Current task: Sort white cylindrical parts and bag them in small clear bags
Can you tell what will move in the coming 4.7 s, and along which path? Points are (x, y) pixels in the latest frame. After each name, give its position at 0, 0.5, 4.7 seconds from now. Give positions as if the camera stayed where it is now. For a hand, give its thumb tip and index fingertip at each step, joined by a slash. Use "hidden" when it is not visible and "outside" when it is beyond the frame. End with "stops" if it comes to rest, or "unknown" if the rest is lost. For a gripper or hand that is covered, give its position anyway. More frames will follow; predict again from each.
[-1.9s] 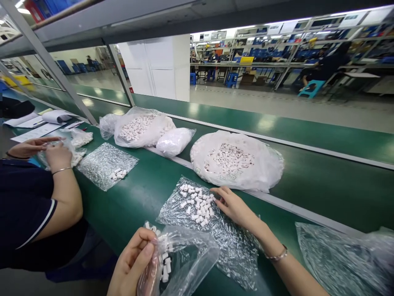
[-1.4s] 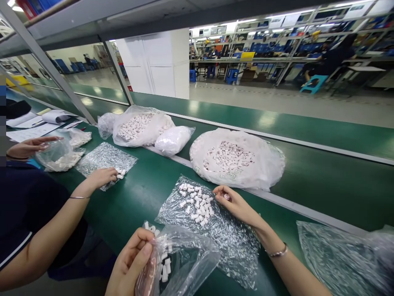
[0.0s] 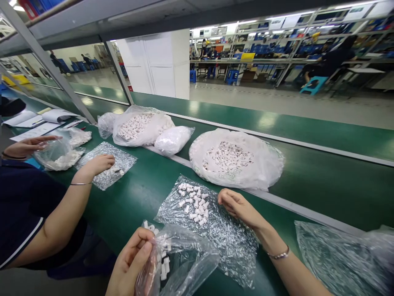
small clear bag of white parts: (179, 259) (175, 260) (164, 267)
handful of white cylindrical parts: hidden (222, 199) (205, 220)
left hand: (155, 237)/(153, 245) (151, 239)/(149, 246) (140, 246)/(141, 255)
right hand: (224, 193)/(218, 203) (218, 200)/(216, 203) (205, 221)/(208, 221)

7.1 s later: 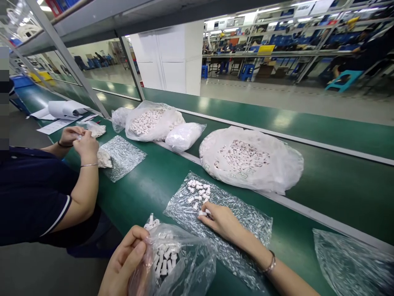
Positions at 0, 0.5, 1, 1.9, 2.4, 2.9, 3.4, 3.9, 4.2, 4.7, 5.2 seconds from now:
small clear bag of white parts: hidden (176, 259) (174, 261) (170, 264) (169, 254) (178, 258) stops
handful of white cylindrical parts: (204, 213) (215, 206) (228, 198) (196, 275) hidden hidden hidden hidden hidden hidden hidden
handful of white cylindrical parts: hidden hidden hidden hidden hidden hidden (207, 186) (213, 186) (217, 186) (206, 198) (201, 203)
right hand: (200, 215)/(204, 215) (210, 202)/(207, 202) (226, 186)/(214, 194) (190, 272)/(191, 267) (207, 208)/(203, 209) (214, 187)/(212, 190) (207, 186)/(205, 185) (203, 195)/(199, 192) (215, 178)/(209, 187) (200, 198)/(202, 198) (199, 203)/(195, 205)

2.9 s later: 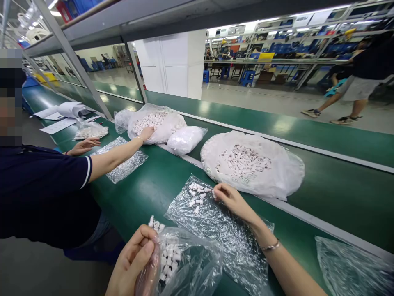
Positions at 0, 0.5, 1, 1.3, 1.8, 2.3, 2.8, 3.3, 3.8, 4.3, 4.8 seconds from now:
small clear bag of white parts: (180, 261) (181, 260) (181, 259) (181, 260) (181, 260) (182, 261) (179, 271) (177, 274) (166, 273) (177, 262) (176, 261)
handful of white cylindrical parts: hidden (208, 189) (214, 190) (219, 190) (207, 201) (203, 207) (207, 205) (216, 221) hidden hidden hidden
left hand: (157, 235)/(156, 246) (156, 233)/(156, 244) (158, 233)/(158, 244) (156, 233)/(157, 245) (155, 234)/(157, 245) (156, 234)/(157, 246) (156, 237)/(158, 241) (153, 238)/(156, 245) (155, 244)/(157, 254) (153, 238)/(153, 247) (153, 234)/(153, 245)
right hand: (216, 190)/(213, 193) (208, 190)/(206, 188) (204, 198)/(200, 195) (217, 182)/(210, 190) (202, 201)/(203, 202) (200, 206)/(196, 209) (204, 205)/(203, 206) (218, 221)/(216, 213) (165, 277)/(154, 267) (191, 207)/(189, 202) (201, 188)/(202, 188)

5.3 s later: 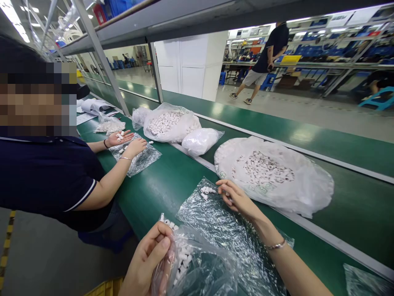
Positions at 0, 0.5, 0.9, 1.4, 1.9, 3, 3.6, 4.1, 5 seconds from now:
small clear bag of white parts: (194, 263) (195, 264) (196, 265) (199, 265) (185, 263) (188, 264) outside hidden hidden
handful of white cylindrical parts: (227, 194) (231, 192) (205, 196) hidden hidden hidden hidden hidden hidden
right hand: (223, 185)/(217, 186) (226, 180)/(219, 188) (200, 198)/(205, 199) (241, 191)/(243, 210) (194, 293)/(191, 292) (204, 188)/(210, 190) outside unknown

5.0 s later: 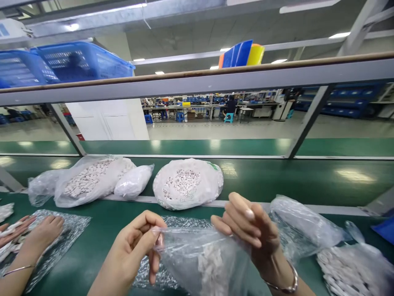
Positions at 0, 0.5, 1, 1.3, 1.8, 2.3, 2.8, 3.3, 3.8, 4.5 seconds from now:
small clear bag of white parts: (206, 263) (209, 259) (204, 261) (197, 254) (190, 250) (199, 267) (191, 265) (191, 267) (194, 263) outside
left hand: (166, 223)/(166, 232) (202, 263)/(176, 213) unknown
right hand: (256, 210)/(244, 218) (197, 224)/(182, 227) (188, 213)/(177, 202) (196, 207)/(183, 199) (205, 197)/(190, 194) (188, 221)/(178, 213) (195, 236)/(184, 238) (200, 236)/(190, 236) (205, 246)/(204, 257) (305, 287)/(294, 295)

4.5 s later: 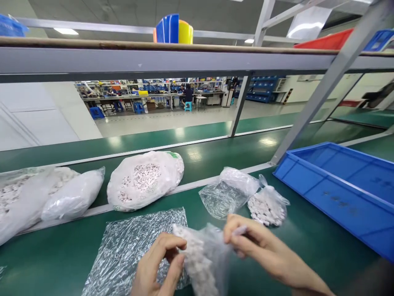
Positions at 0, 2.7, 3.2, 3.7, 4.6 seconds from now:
handful of white cylindrical parts: hidden hidden hidden (128, 184) (130, 235)

